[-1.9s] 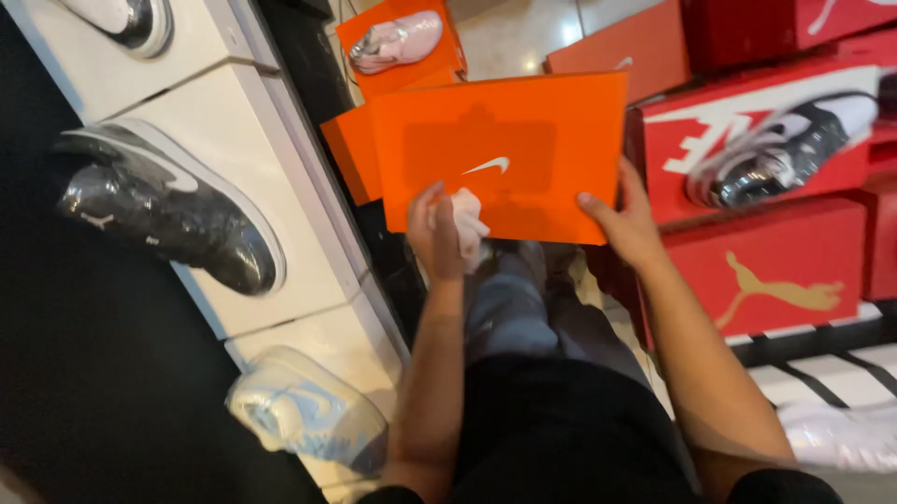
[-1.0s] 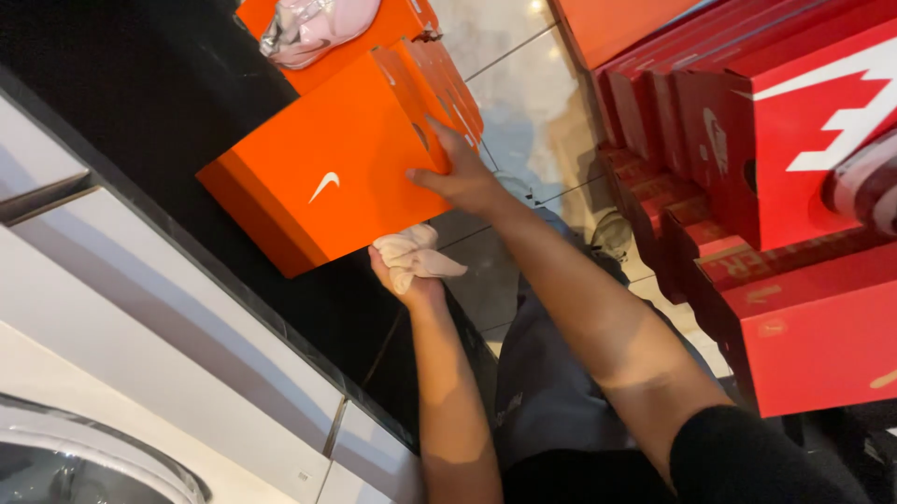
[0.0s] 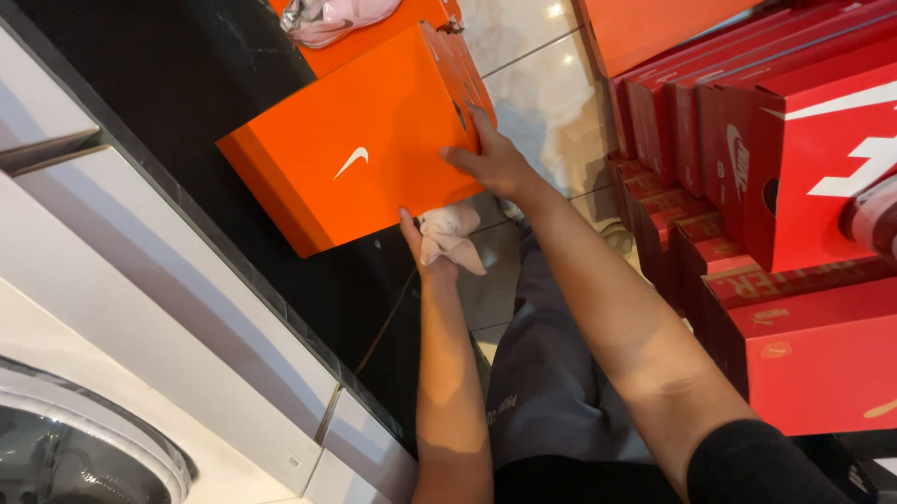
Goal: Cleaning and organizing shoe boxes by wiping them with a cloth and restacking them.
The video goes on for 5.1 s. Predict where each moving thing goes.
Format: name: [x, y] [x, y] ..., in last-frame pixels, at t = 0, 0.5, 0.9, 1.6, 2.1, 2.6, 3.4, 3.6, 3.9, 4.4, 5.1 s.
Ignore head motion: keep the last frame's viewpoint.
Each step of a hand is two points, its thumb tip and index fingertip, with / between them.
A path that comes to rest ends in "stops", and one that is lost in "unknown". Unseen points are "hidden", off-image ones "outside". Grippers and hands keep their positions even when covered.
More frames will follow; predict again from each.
orange Nike shoe box: [656, 25] [656, 25] [656, 25] [656, 25] [656, 25] [656, 25] [664, 6] [660, 8] [667, 7] outside outside
pale pink cloth: [450, 238] [458, 234] [481, 238] [692, 130] outside outside outside outside outside outside hidden
left hand: [401, 216]/[423, 197] [404, 218]/[421, 196] [433, 232]/[449, 210] [638, 107]/[668, 116] outside [625, 24]/[619, 26] outside/[585, 2] outside/[578, 6] outside outside [813, 157]/[720, 91]
right hand: [437, 153]/[453, 102] [437, 151]/[456, 100] [471, 156]/[507, 100] [669, 155]/[749, 81] outside outside outside outside outside unknown

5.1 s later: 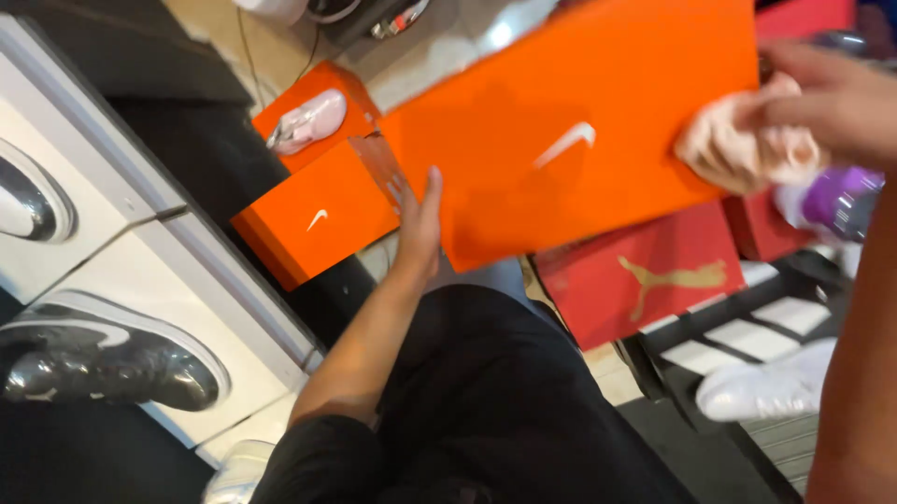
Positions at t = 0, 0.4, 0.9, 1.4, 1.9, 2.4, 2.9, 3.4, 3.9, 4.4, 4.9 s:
orange Nike shoe box: [572, 129] [698, 317] [690, 313] [691, 317] [700, 312] [697, 312] [711, 306] [713, 309] [712, 308] [736, 327] [703, 297]
pale pink cloth: [743, 143] [835, 370] [787, 318] [741, 323] [717, 323] [784, 287] [768, 260] [747, 288] [750, 288] [674, 296] [673, 273]
left hand: [434, 177]/[433, 162] [570, 321]/[576, 311] [596, 323]/[549, 280] [615, 282]/[613, 250] [615, 284]/[631, 250] [616, 288]/[628, 254] [625, 285]/[618, 259] [622, 285]/[619, 266] [621, 287]/[617, 269] [636, 314]/[642, 279] [685, 269]/[664, 237]
right hand: [759, 123]/[724, 72] [859, 359]/[835, 310] [754, 324]/[812, 303] [691, 320]/[735, 315] [671, 323]/[710, 307] [730, 300]/[765, 277] [723, 281]/[748, 248] [703, 310]/[726, 280] [711, 312]/[733, 282] [647, 323]/[661, 286] [716, 304]/[756, 272]

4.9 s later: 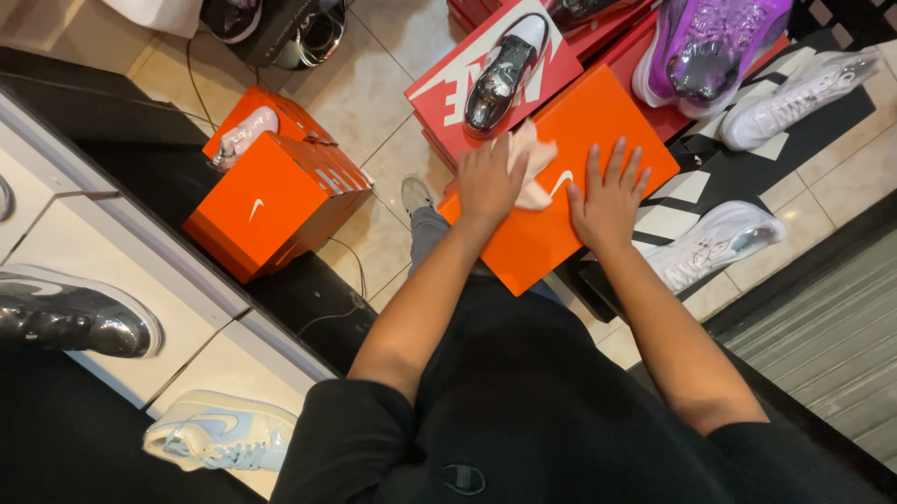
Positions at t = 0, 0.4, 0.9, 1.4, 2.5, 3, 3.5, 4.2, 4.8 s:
pale pink cloth: [527, 165] [555, 127] [439, 202] [490, 287] [628, 109] [663, 135] [599, 179] [659, 175] [507, 301]
left hand: [532, 157]/[512, 136] [548, 108]/[539, 125] [427, 203]/[431, 191] [511, 276]/[505, 272] [510, 181]/[514, 142] [509, 173]/[518, 143] [507, 172]/[520, 145] [503, 174]/[517, 147] [498, 173]/[513, 141]
right hand: [569, 182]/[593, 145] [571, 188]/[597, 150] [570, 187]/[595, 150] [569, 186]/[594, 148] [628, 96]/[634, 111] [656, 129]/[663, 129] [575, 200]/[593, 167] [662, 175]/[674, 175] [522, 289]/[516, 281]

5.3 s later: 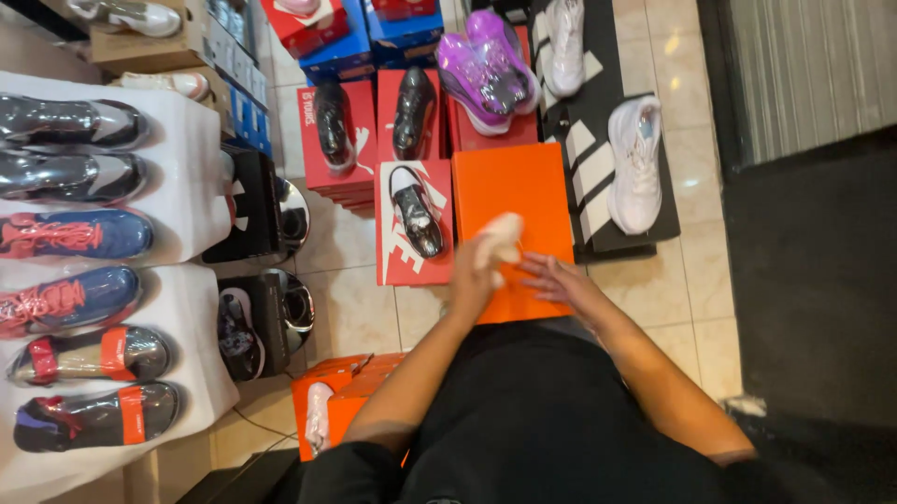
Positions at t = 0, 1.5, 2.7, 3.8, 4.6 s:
orange Nike shoe box: [514, 228] [574, 215] [574, 215] [514, 217] [455, 346]
pale pink cloth: [499, 242] [610, 157] [619, 151] [476, 365] [480, 447]
left hand: [490, 263]/[493, 241] [640, 199]/[643, 171] [658, 194]/[657, 158] [494, 320]/[486, 336] [433, 409]/[450, 407]
right hand: [554, 253]/[539, 252] [697, 253]/[695, 213] [694, 261]/[684, 225] [540, 159]/[547, 122] [509, 251]/[479, 225]

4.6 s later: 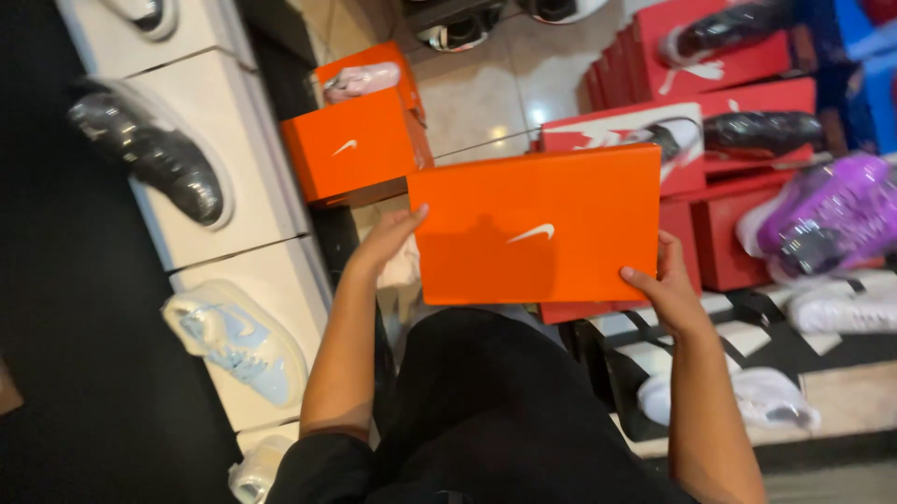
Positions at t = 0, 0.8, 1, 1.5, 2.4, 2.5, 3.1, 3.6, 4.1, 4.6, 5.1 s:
orange Nike shoe box: [535, 227] [343, 90] [336, 92] [345, 90] [390, 102] [390, 102] [390, 102] hidden hidden hidden hidden
pale pink cloth: [399, 263] [388, 210] [370, 211] [363, 207] [589, 251] [617, 264] [667, 218] [742, 268] outside [795, 184] outside
black and white Nike sneaker: [652, 137] [652, 137] [652, 137] [652, 137] [652, 137] [638, 148] [626, 171] [660, 214] [739, 43] [737, 106] [803, 134]
left hand: [431, 207]/[430, 225] [338, 184]/[360, 181] [320, 185]/[341, 187] [319, 179]/[329, 184] [581, 192]/[575, 174] [627, 180]/[614, 132] [653, 143]/[657, 117] [679, 122]/[689, 122] outside [808, 16]/[866, 48] [788, 56]/[880, 63]
right hand: [623, 269]/[647, 230] [409, 149]/[430, 125] [387, 151]/[408, 127] [378, 140]/[400, 119] [588, 247]/[620, 226] [620, 253]/[663, 241] [650, 210]/[691, 216] [653, 211]/[728, 210] outside [819, 164]/[818, 204] outside

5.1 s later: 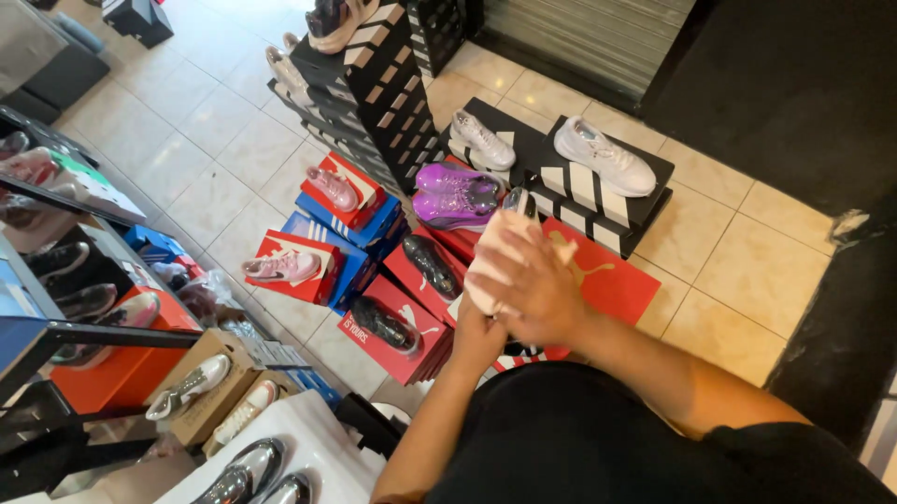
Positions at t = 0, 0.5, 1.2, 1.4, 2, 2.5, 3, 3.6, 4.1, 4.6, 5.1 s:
pale pink cloth: [499, 259] [480, 285] [497, 253] [505, 316] [554, 252] [492, 228] [506, 216] [619, 315] [631, 317] [628, 491] outside
black and white Nike sneaker: [513, 259] [452, 253] [479, 253] [455, 260] [508, 267] [484, 311] [500, 305] [550, 288] [549, 308] [572, 417] outside
left hand: [515, 307]/[499, 270] [451, 274]/[412, 249] [456, 272]/[434, 244] [428, 280]/[412, 252] [468, 273]/[441, 234] [447, 334]/[441, 291] [466, 325]/[457, 288] [533, 296]/[511, 264] [497, 271]/[494, 258] [544, 370]/[555, 354] [605, 485]/[605, 464]
right hand: [490, 292]/[475, 258] [478, 328]/[454, 310] [499, 272]/[487, 232] [506, 358]/[492, 333] [561, 227]/[540, 226] [486, 240]/[486, 207] [498, 231]/[505, 198] [613, 313]/[590, 311] [627, 315]/[614, 298] [647, 478]/[634, 481] outside

